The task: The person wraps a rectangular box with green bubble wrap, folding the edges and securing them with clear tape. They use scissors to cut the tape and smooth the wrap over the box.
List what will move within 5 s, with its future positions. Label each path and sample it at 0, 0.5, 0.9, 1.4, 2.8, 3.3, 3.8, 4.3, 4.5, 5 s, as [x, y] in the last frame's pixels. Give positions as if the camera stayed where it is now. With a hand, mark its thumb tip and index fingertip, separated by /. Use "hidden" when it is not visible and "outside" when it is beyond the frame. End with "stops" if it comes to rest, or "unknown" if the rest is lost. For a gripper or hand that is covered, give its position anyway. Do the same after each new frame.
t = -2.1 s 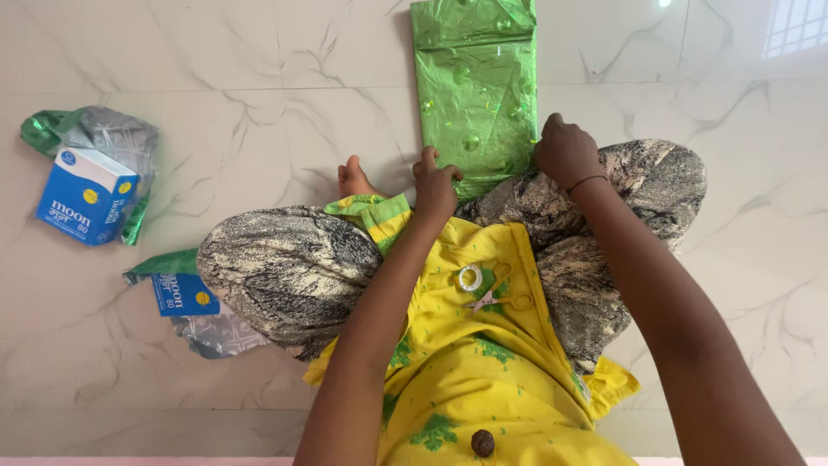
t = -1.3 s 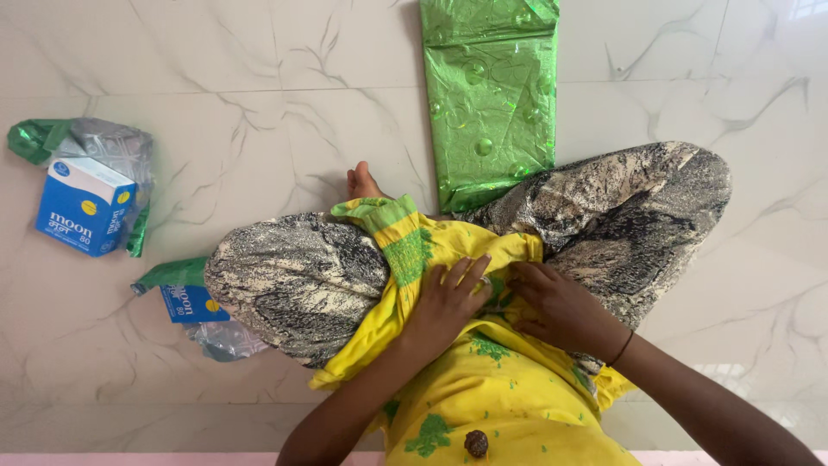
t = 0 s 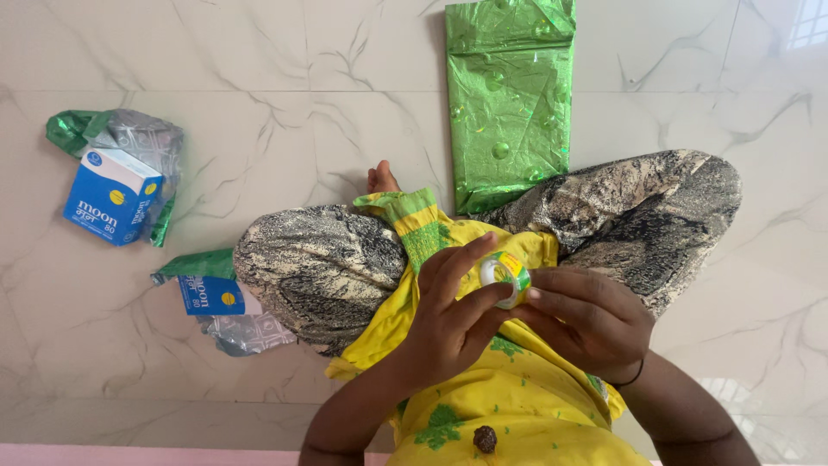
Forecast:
roll of clear tape: [505, 280] [506, 285] [505, 284] [521, 309] [519, 297] [512, 303] [512, 300] [528, 295] [525, 302] [558, 258]
left hand: [510, 308]/[507, 290] [491, 310]/[508, 295] [501, 307]/[510, 298] [511, 326]/[523, 317] [520, 325]/[531, 298] [503, 330]/[514, 303] [508, 332]/[514, 298] [519, 327]/[533, 306] [513, 323]/[530, 315] [519, 293]/[518, 262]
right hand: [512, 308]/[535, 288] [517, 320]/[534, 277] [515, 324]/[529, 296] [532, 343]/[533, 287] [543, 325]/[559, 304] [535, 330]/[546, 285] [534, 322]/[547, 290] [554, 321]/[575, 262] [564, 338]/[522, 255] [558, 295]/[571, 271]

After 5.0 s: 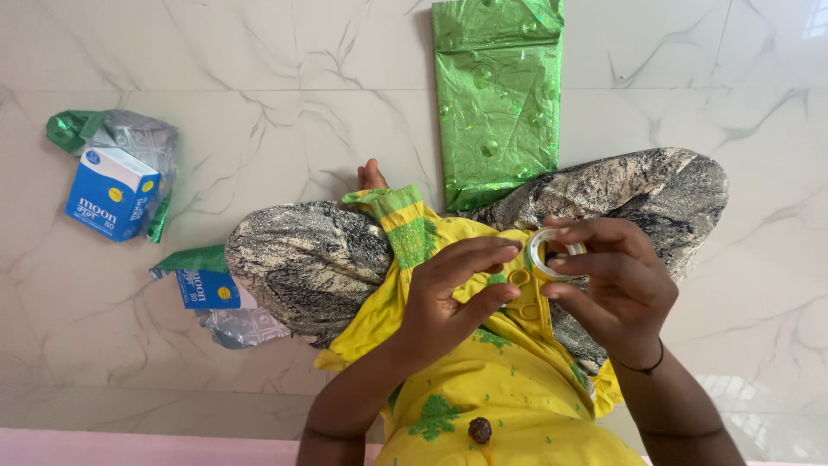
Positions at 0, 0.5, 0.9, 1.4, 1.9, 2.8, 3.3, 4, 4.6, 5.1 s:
roll of clear tape: [556, 255] [520, 263] [558, 251] [513, 209] [506, 207] [494, 210] [559, 238] [588, 252] [592, 259] [554, 261]
yellow-handled scissors: [517, 294] [517, 294] [517, 294] [510, 298] [519, 304] [571, 311] [537, 300] [548, 298] [553, 308] [566, 327]
left hand: [508, 290]/[508, 259] [510, 264]/[507, 258] [489, 253]/[494, 258] [447, 234]/[455, 236] [437, 224]/[445, 229] [440, 219]/[449, 223] [484, 243]/[492, 247] [512, 266]/[520, 266] [519, 278]/[521, 283] [512, 294]/[517, 292]
right hand: [545, 293]/[559, 268] [523, 289]/[543, 269] [605, 252]/[581, 254] [515, 317]/[520, 287] [528, 322]/[535, 311] [582, 330]/[573, 326] [552, 327]/[515, 315] [553, 325]/[516, 320] [550, 338]/[508, 326] [562, 344]/[535, 358]

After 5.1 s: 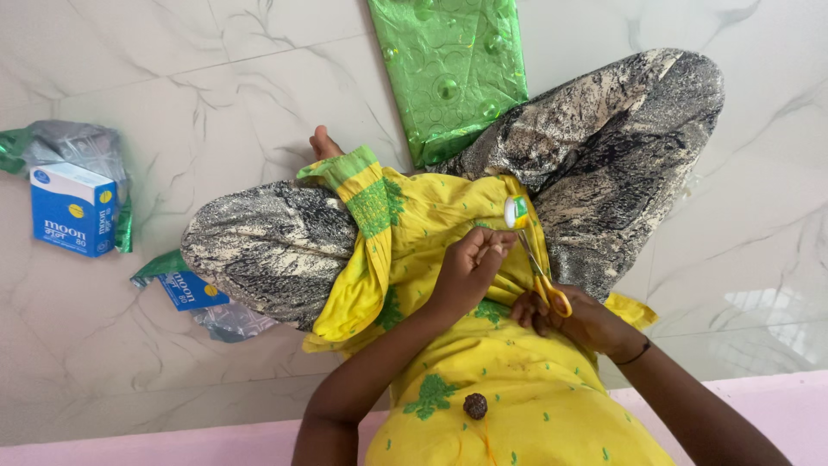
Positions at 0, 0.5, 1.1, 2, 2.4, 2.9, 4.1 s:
box wrapped in shiny green paper: [449, 49] [449, 49] [449, 49] [449, 49] [449, 49] [444, 47] outside
roll of clear tape: [516, 211] [502, 193] stops
yellow-handled scissors: [543, 280] [565, 243] stops
strip of clear tape: [499, 242] [450, 253] [444, 235] [442, 214] [452, 208] [506, 91] [494, 20]
left hand: [498, 247]/[504, 244] [452, 253]/[452, 258] [445, 244]/[444, 245] [436, 219]/[443, 218] [439, 210]/[443, 209] [442, 163]/[419, 142] [432, 80]/[431, 61]
right hand: [557, 291]/[531, 309] [554, 327]/[567, 287] [468, 261]/[452, 220] [480, 200]/[457, 208] [476, 196]/[464, 202] [538, 75]/[531, 95] [497, 3]/[500, 3]

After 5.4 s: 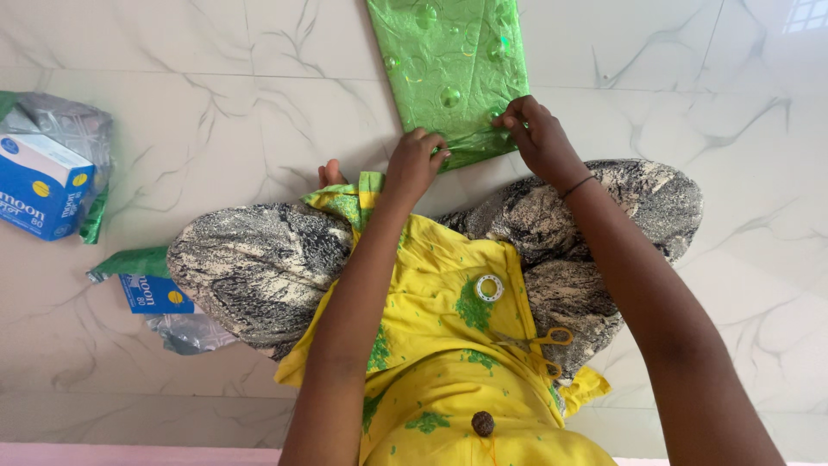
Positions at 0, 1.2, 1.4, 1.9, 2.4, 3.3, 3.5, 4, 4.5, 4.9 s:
strip of clear tape: [499, 123] [521, 123] hidden hidden hidden hidden hidden hidden hidden hidden
left hand: [448, 153]/[441, 147] [448, 145]/[445, 144] [447, 143]/[444, 143] [439, 146]/[445, 142] [437, 135]/[432, 137] [438, 135]/[428, 125] [435, 136]/[429, 123] [432, 130]/[423, 135] [426, 130]/[425, 127] [417, 136]/[417, 135]
right hand: [507, 118]/[511, 117] [528, 111]/[531, 111] [525, 99]/[528, 99] [500, 92]/[505, 85] [498, 85]/[503, 78] [498, 60]/[502, 57] stops

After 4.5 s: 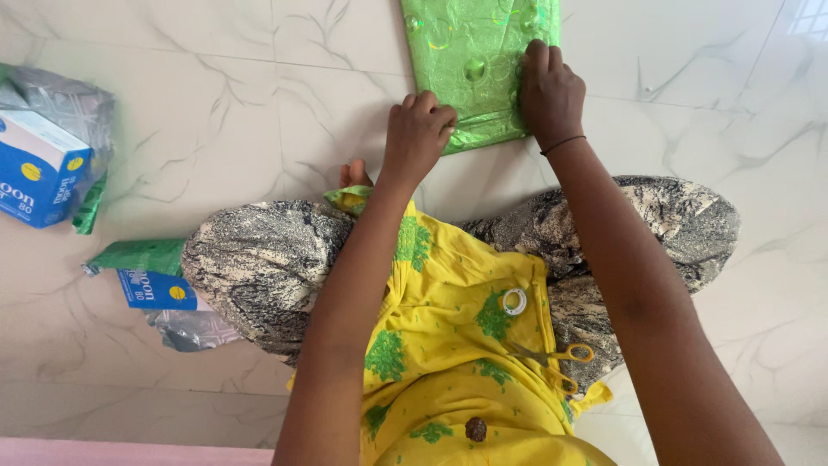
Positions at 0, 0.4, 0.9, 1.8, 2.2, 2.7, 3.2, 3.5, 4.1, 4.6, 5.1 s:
box wrapped in shiny green paper: [481, 36] [479, 37] [480, 41] [471, 48] [471, 45] [470, 46] [472, 47] [471, 47] [476, 51] [466, 58] [465, 58]
strip of clear tape: hidden hidden hidden [463, 123] [466, 106] [464, 108] [459, 105] [460, 105] [472, 111] [445, 120] [439, 123]
left hand: [451, 128]/[450, 125] [440, 133]/[441, 132] [455, 134]/[441, 128] [449, 131]/[427, 126] [442, 126]/[451, 103] [445, 135]/[458, 120] [442, 136]/[457, 111] [442, 137]/[457, 105] [442, 135]/[462, 105] [444, 133]/[427, 120] [444, 130]/[427, 120]
right hand: [530, 60]/[535, 53] [529, 59]/[533, 57] [542, 56]/[545, 53] [466, 114]/[470, 114] [470, 88]/[476, 88] [472, 93]/[477, 93] [466, 90]/[469, 89] [464, 91]/[468, 89] [480, 111]/[485, 110] [459, 133]/[461, 128] [448, 140]/[447, 133]

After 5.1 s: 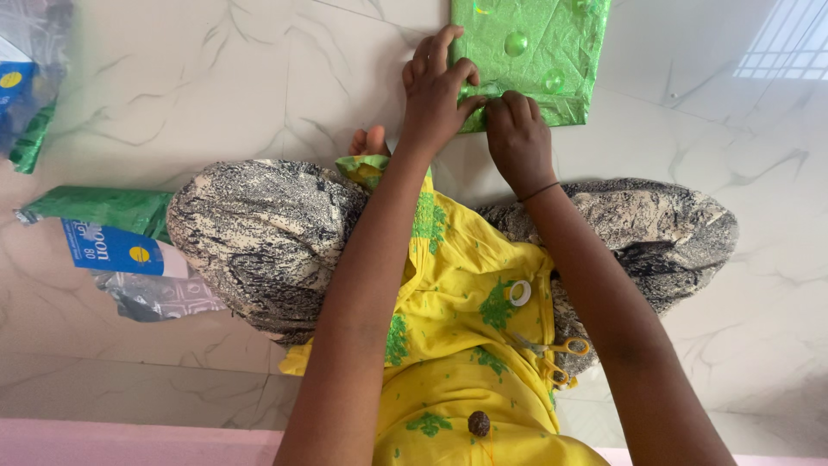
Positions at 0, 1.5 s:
left hand: [482, 101]/[470, 86] [478, 154]/[487, 95]
right hand: [490, 113]/[492, 105] [502, 149]/[490, 114]

